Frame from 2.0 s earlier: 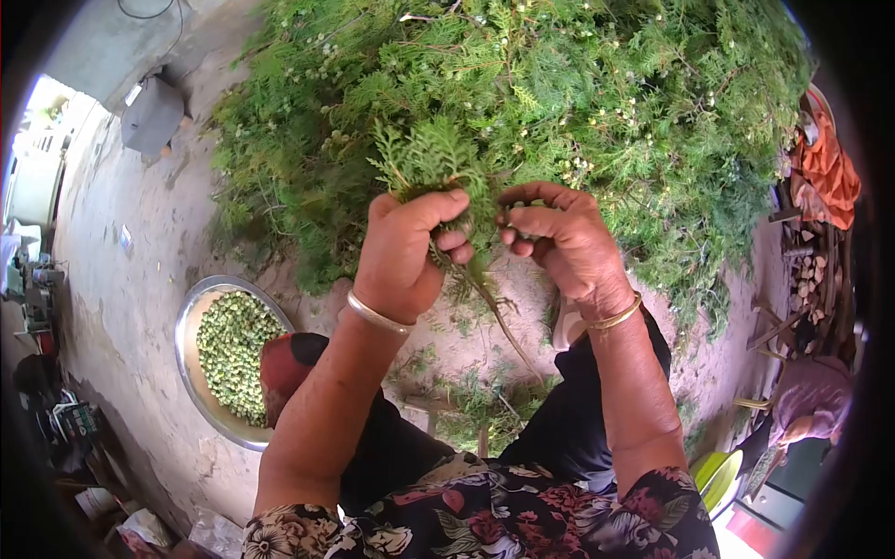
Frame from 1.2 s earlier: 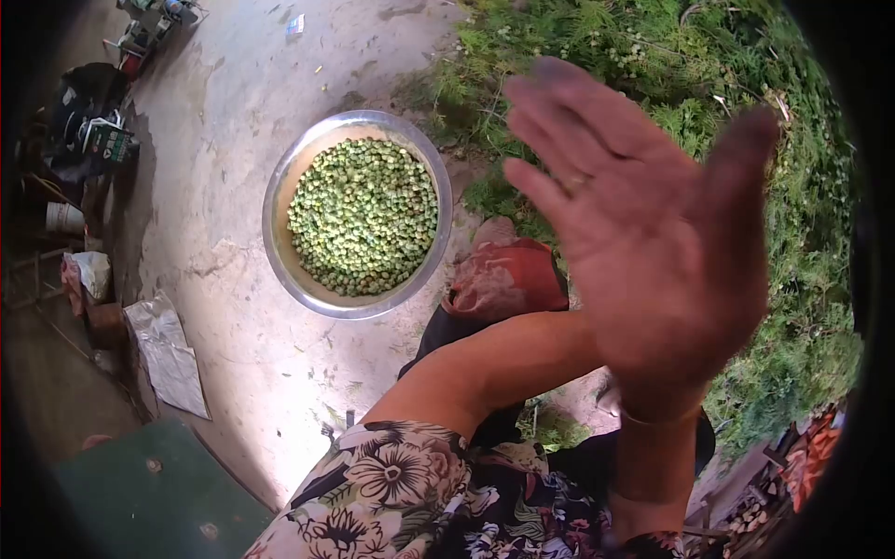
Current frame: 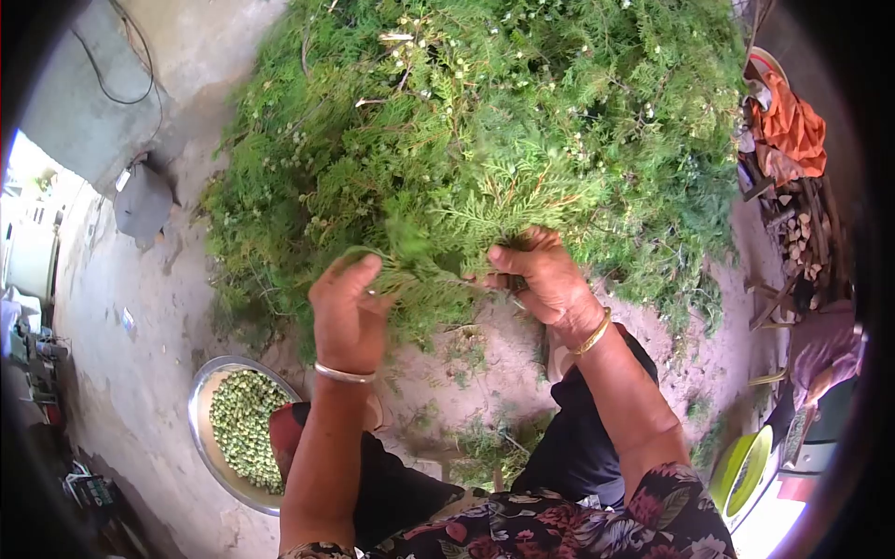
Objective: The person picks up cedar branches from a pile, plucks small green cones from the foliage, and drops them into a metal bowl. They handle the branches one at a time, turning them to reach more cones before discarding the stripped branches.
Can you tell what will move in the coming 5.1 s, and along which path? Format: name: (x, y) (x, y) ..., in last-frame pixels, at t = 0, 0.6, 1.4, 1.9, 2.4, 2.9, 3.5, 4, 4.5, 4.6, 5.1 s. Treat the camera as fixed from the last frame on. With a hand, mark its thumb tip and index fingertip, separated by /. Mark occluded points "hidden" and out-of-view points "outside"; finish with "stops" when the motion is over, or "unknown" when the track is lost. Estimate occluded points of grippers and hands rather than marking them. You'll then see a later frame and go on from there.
leafy cedar branch: (482, 245) (457, 288) (466, 270) (469, 271) (465, 276) (470, 263) (482, 262) (484, 274) (498, 268) (521, 255) (518, 271)
left hand: (368, 261)/(369, 250) (404, 271)/(419, 276) (388, 253)/(420, 268) (423, 283)/(420, 265) (412, 279)/(406, 275) (437, 302)/(423, 288) (444, 309)/(434, 294) (433, 298)/(423, 289) (436, 290)/(428, 284) (418, 281)/(411, 277) (464, 294)/(466, 287)
right hand: (489, 248)/(494, 244) (470, 298)/(481, 325) (459, 282)/(457, 277) (461, 280)/(459, 279) (456, 287)/(451, 267) (462, 265)/(459, 268) (462, 280)/(466, 274) (482, 302)/(466, 279) (485, 260)/(482, 247) (502, 248)/(496, 234) (502, 264)/(491, 266)

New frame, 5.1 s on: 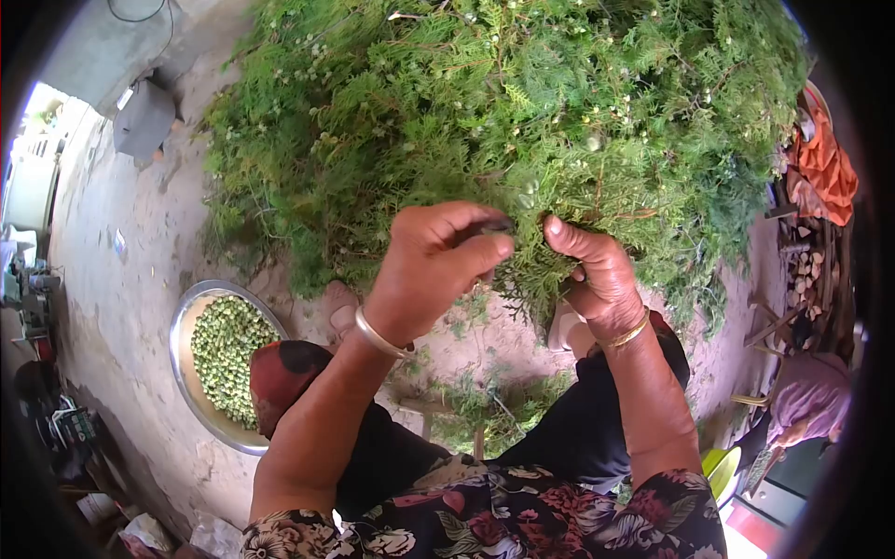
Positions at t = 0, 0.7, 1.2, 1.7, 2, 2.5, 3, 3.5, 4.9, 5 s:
leafy cedar branch: (566, 226) (576, 224) (566, 227) (567, 223) (572, 224) (566, 223) (565, 231) (530, 244) (500, 254) (498, 258)
handful of small green cones: hidden hidden hidden hidden (424, 252) (401, 239) (378, 226) hidden (437, 219) (418, 209)
left hand: (503, 241)/(505, 233) (463, 216)/(467, 220) (514, 261)/(514, 267) (418, 197)/(417, 189) (426, 205)/(453, 215) (496, 265)/(502, 255) (374, 176)/(404, 200) (478, 242)/(479, 232) (435, 223)/(436, 205) (415, 210)/(414, 191)
right hand: (551, 214)/(533, 213) (590, 192)/(560, 203) (572, 184)/(543, 198) (560, 197)/(539, 214) (578, 188)/(555, 204) (574, 178)/(546, 199) (537, 222)/(523, 225) (491, 265)/(490, 236) (489, 282)/(492, 263) (506, 286)/(507, 261)

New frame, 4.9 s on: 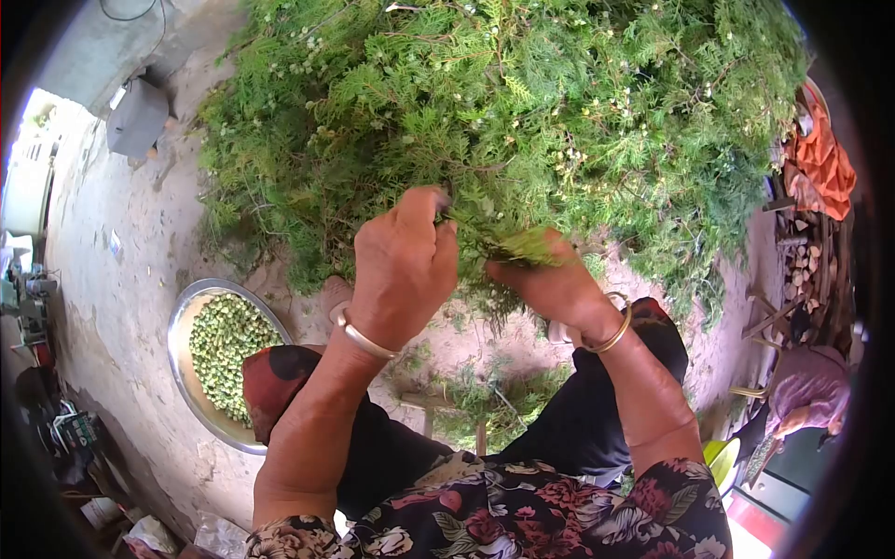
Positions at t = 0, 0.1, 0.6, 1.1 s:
handful of small green cones: (442, 214) (423, 203) (397, 255) (400, 271)
left hand: (440, 218)/(441, 199) (419, 205)/(418, 185) (420, 207)/(426, 205) (421, 218)/(430, 212)
right hand: (494, 277)/(496, 258) (510, 280)/(512, 256) (553, 263)/(545, 244) (551, 256)/(550, 229)

